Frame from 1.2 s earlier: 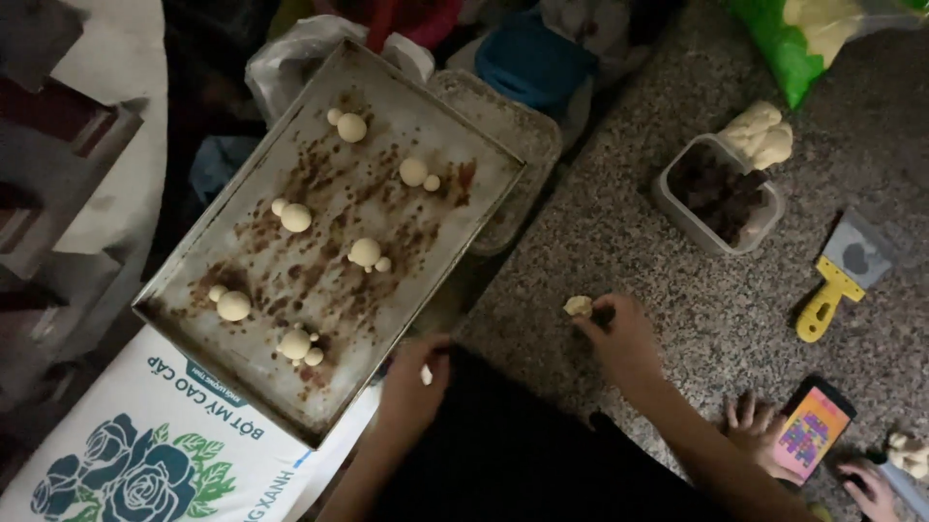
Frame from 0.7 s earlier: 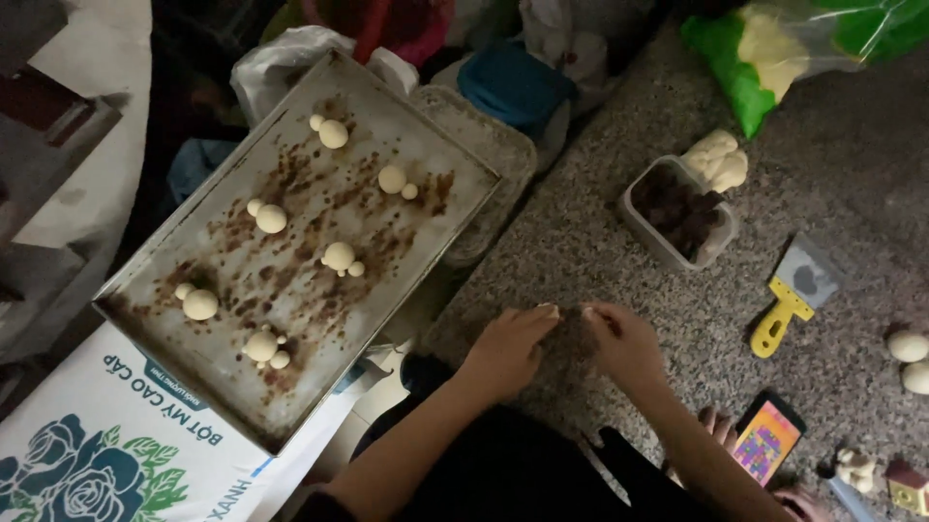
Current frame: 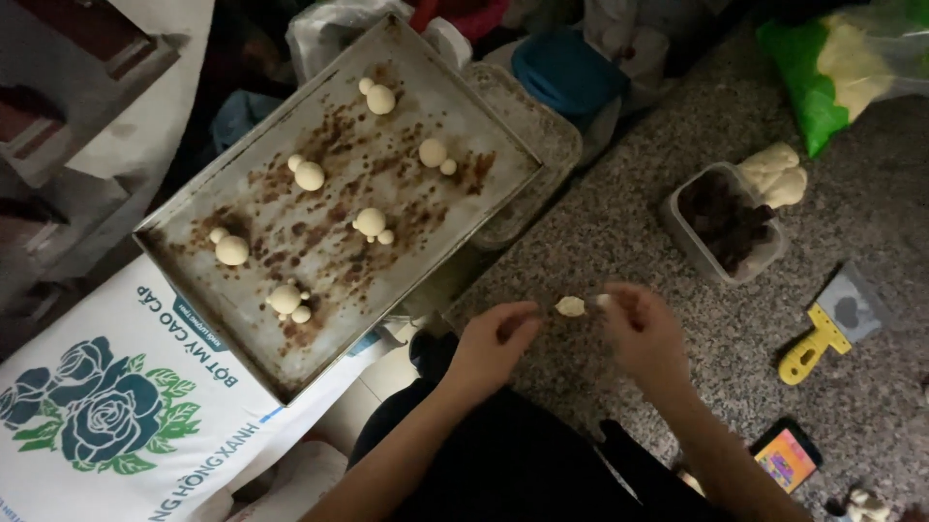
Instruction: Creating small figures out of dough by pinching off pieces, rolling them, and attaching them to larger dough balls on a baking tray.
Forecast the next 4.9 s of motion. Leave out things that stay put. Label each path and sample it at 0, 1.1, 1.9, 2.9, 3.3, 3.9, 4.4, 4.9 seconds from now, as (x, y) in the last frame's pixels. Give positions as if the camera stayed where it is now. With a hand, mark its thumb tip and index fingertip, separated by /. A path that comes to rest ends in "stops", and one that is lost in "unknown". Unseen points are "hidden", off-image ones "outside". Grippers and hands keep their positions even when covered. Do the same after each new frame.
tiny pinch of dough: (602, 300) hidden (528, 299) (404, 331) (402, 349) (403, 370) (392, 353) (401, 359)
left hand: (532, 323)/(535, 312) (575, 322)/(569, 307) (520, 316)/(520, 300) (385, 367)/(371, 330) (391, 371)/(391, 355) (377, 365)/(404, 338) (387, 375)/(384, 360) (384, 375)/(407, 372)
right hand: (609, 309)/(609, 295) (587, 315)/(589, 312) (544, 309)/(551, 290) (429, 338)/(447, 305) (420, 370)/(408, 323) (416, 384)/(398, 367) (414, 366)/(400, 349) (416, 377)/(412, 353)

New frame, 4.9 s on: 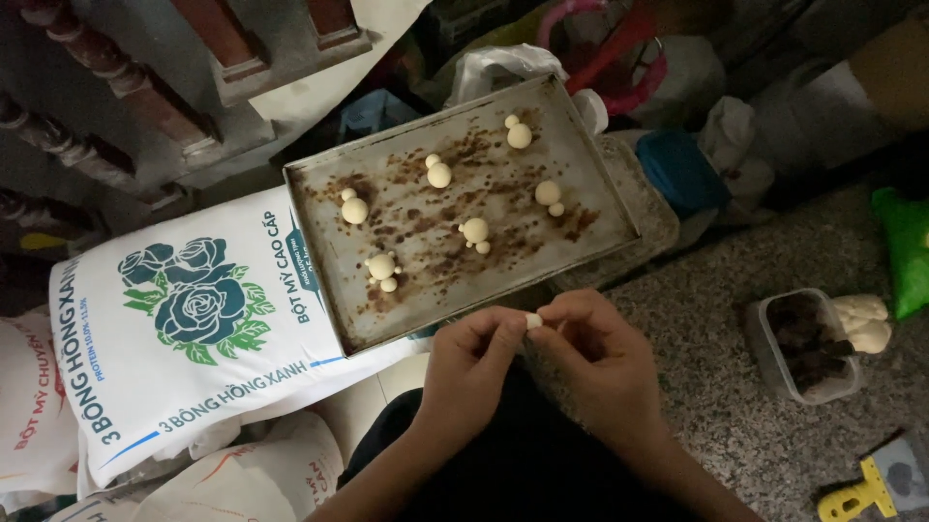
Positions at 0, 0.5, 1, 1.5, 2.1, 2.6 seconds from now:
tiny pinch of dough: (533, 320) (532, 311) (509, 297) (543, 318) hidden hidden
left hand: (517, 327)/(530, 335) (530, 329)/(550, 323) (509, 317)/(529, 325) (532, 337)/(549, 324) (536, 350)/(549, 362) (577, 385)/(584, 351)
right hand: (539, 341)/(546, 319) (541, 335)/(544, 318) (568, 333)/(539, 336) (552, 331)/(539, 314) (558, 359)/(557, 337) (602, 395)/(604, 368)

